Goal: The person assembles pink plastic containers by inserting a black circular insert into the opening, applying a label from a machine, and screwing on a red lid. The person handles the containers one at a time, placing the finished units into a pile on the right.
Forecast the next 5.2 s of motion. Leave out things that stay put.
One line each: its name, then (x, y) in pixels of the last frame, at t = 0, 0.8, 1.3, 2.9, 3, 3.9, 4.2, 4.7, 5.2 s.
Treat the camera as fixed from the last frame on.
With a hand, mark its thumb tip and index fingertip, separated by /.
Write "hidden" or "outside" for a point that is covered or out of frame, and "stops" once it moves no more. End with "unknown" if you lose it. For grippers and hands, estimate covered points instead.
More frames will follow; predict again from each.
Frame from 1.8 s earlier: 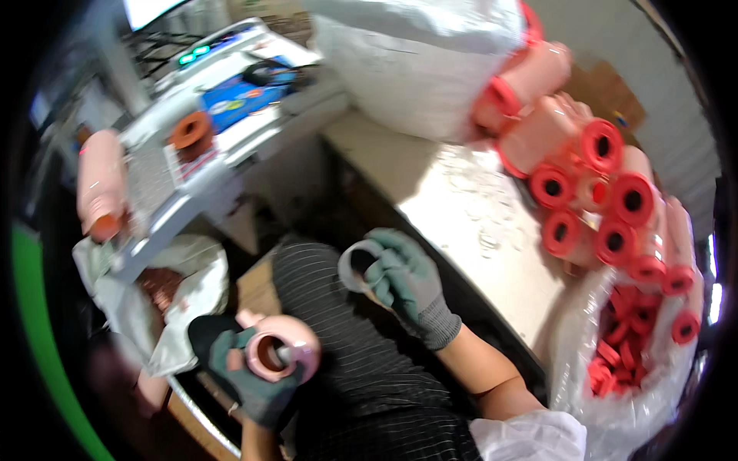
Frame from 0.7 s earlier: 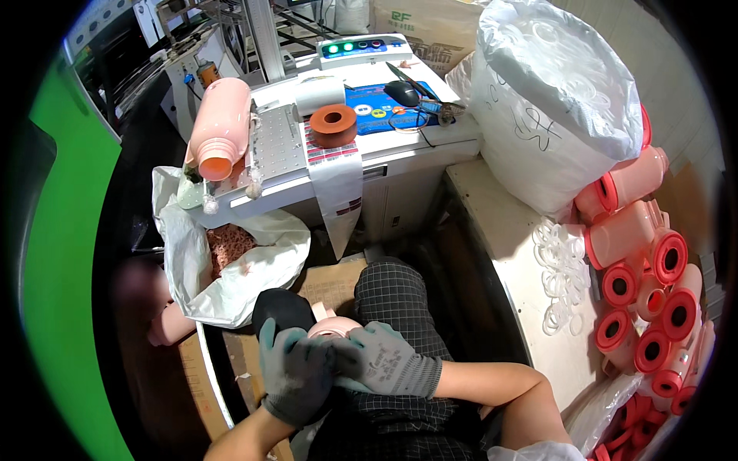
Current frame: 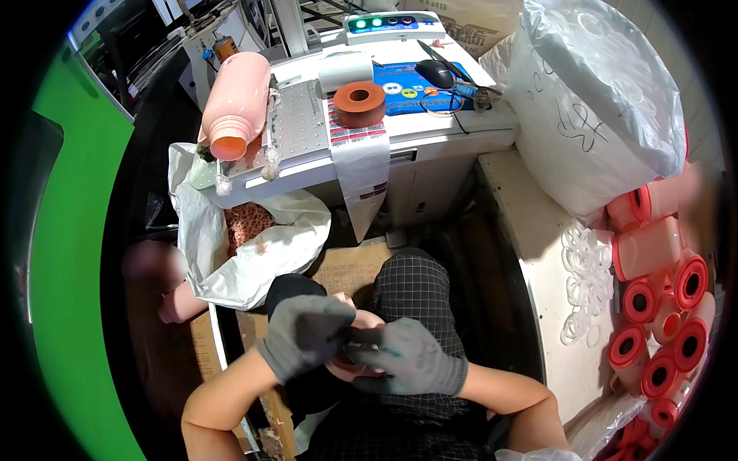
pink plastic jug: (355, 343) (354, 343) (354, 343) (424, 271) (433, 256) (205, 115) (235, 85) (232, 107) (232, 107)
pink plastic jug: (236, 104) (236, 104) (236, 104) (236, 104) (236, 104) (289, 387) (297, 384) (353, 362) (375, 352)
small red and grey label: hidden hidden hidden (433, 204) (440, 186) hidden hidden hidden hidden
left hand: (346, 334)/(347, 314) (368, 222)/(358, 194) (378, 222)/(370, 214) (260, 218)/(242, 189) (251, 202)/(237, 176) (315, 385)/(297, 368) (321, 389)/(310, 343) (299, 336)/(317, 295) (344, 317)/(350, 268)
right hand: (365, 369)/(359, 349) (394, 224)/(388, 215) (390, 222)/(383, 210) (496, 343)/(492, 285) (498, 336)/(500, 273) (223, 170)/(201, 139) (231, 145)/(221, 107) (601, 348)/(628, 341) outside

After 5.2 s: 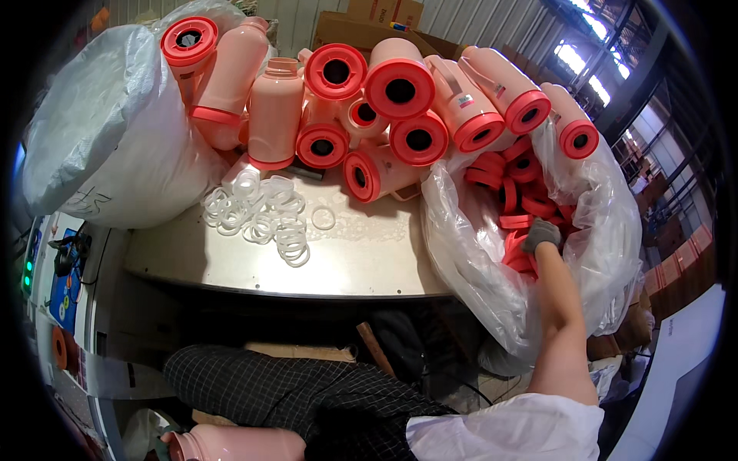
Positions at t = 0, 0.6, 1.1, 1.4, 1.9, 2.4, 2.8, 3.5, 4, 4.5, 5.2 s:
pink plastic jug: (240, 445) outside (221, 455) outside (203, 459) outside (195, 400) hidden hidden hidden hidden
red screw lid: hidden (347, 181) (171, 411) (185, 427) (184, 415) (181, 393) (222, 312) hidden hidden hidden hidden
small red and grey label: hidden hidden (250, 447) (227, 460) (223, 444) (218, 442) hidden hidden hidden hidden hidden
left hand: (190, 459)/(164, 432) outside outside outside outside outside outside outside outside unknown
right hand: (523, 244)/(534, 225) (374, 215)/(366, 184) (192, 418)/(161, 389) (233, 456)/(184, 421) (222, 442)/(181, 407) (201, 407)/(179, 388) (225, 299)/(202, 306) (148, 378)/(117, 362) (217, 418)/(198, 414) outside/(188, 456) (284, 438)/(258, 424)

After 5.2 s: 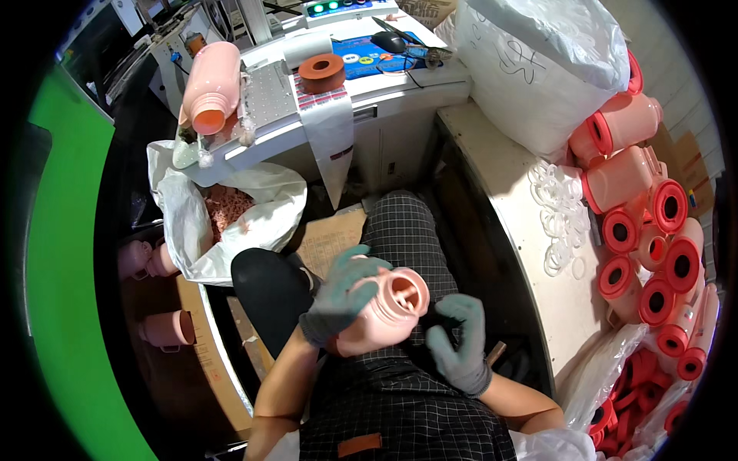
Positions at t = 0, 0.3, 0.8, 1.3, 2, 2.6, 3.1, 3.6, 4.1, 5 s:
pink plastic jug: (378, 313) (360, 312) (346, 316) (325, 315) (368, 310) (388, 299) (370, 296) (351, 279) (346, 290) (365, 291)
left hand: (378, 292)/(382, 272) (425, 344)/(430, 289) (437, 338)/(432, 285) (414, 343)/(397, 291) (395, 347)/(382, 306) (389, 326)/(389, 269) (371, 306)/(351, 242) (355, 316)/(350, 290) (339, 271)/(337, 259) (339, 169)/(329, 165)
right hand: (417, 338)/(428, 311) (421, 348)/(422, 309) (418, 347)/(438, 330) (400, 315)/(418, 321) (270, 206)/(277, 161) (550, 224)/(554, 228) (445, 241)/(443, 222) (358, 328)/(353, 292) (343, 310)/(351, 296) (408, 221)/(413, 197)

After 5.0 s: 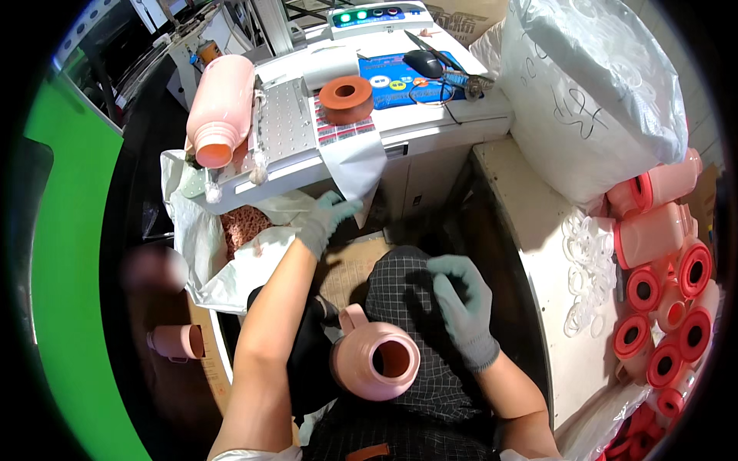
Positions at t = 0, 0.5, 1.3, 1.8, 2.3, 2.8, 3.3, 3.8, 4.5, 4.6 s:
pink plastic jug: (221, 108) (221, 108) (221, 108) (221, 108) (221, 108) (224, 127) (300, 388) (326, 384) (387, 369) (388, 365)
pink plastic jug: (375, 358) (375, 358) (384, 368) (366, 369) (366, 356) (396, 157) (214, 106) (224, 105) stops
white label backing strip: (353, 164) (368, 175) (355, 176) stops
small red and grey label: hidden hidden hidden (322, 360) (335, 334) (352, 114) hidden hidden hidden hidden
left hand: (358, 206)/(348, 197) (367, 225)/(353, 200) (430, 399)/(437, 386) (313, 362)/(315, 356) (321, 349)/(304, 332) (240, 194)/(237, 186) (322, 381)/(312, 369) (318, 386)/(307, 360) (374, 351)/(357, 294) (376, 351)/(371, 292)
right hand: (429, 289)/(438, 261) (389, 227)/(387, 216) (465, 384)/(443, 365) (426, 419)/(448, 356) (446, 405)/(459, 332) (446, 255)/(501, 180) (231, 161)/(208, 113) (257, 223)/(252, 172) (652, 385)/(650, 388) (628, 424)/(631, 427)

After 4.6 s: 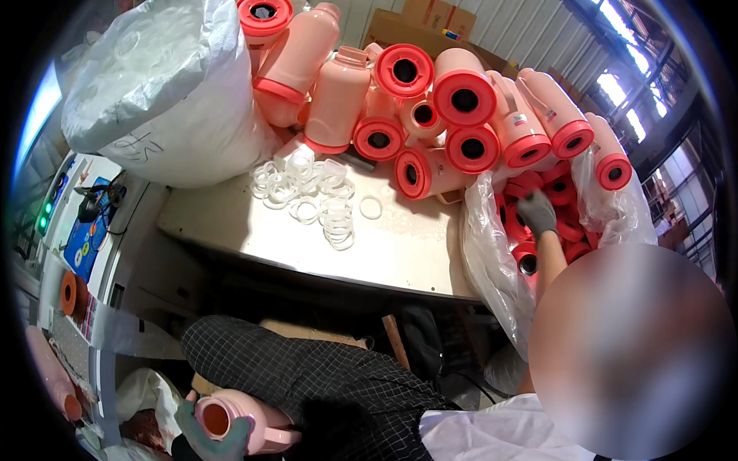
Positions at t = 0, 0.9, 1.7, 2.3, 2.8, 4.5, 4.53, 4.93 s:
pink plastic jug: (244, 423) (180, 439) (199, 443) (198, 441) (184, 443) hidden hidden hidden
red screw lid: hidden (528, 133) (263, 339) (311, 318) (271, 363) hidden hidden hidden
left hand: (240, 420)/(190, 394) outside/(157, 457) outside/(203, 441) (194, 460)/(180, 450) (186, 458)/(161, 443) outside outside outside
right hand: (517, 203)/(525, 200) (514, 167)/(506, 161) (248, 415)/(211, 375) (259, 370)/(195, 298) (264, 294)/(207, 269) (281, 285)/(276, 248) (265, 299)/(257, 259) (211, 332)/(197, 302)

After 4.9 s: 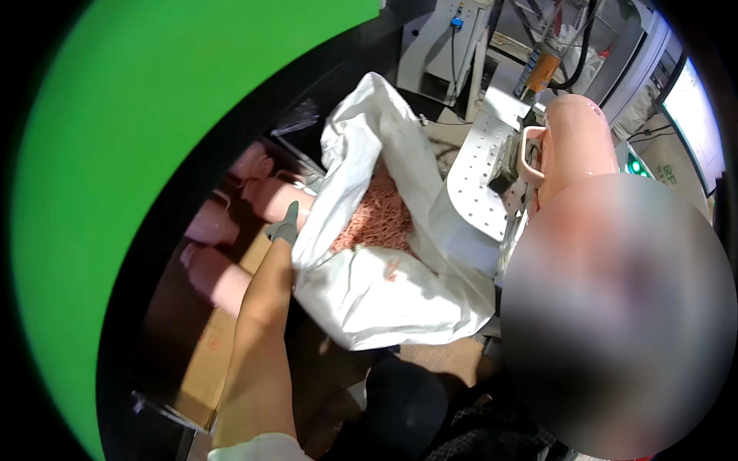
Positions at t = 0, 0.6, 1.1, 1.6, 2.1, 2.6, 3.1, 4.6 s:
pink plastic jug: (277, 202) (250, 281) outside outside outside outside hidden outside
left hand: (278, 211)/(259, 229) (219, 289)/(237, 274) outside/(482, 455) outside outside outside outside outside
right hand: (545, 447)/(570, 435) (522, 448)/(547, 432) outside outside outside unknown

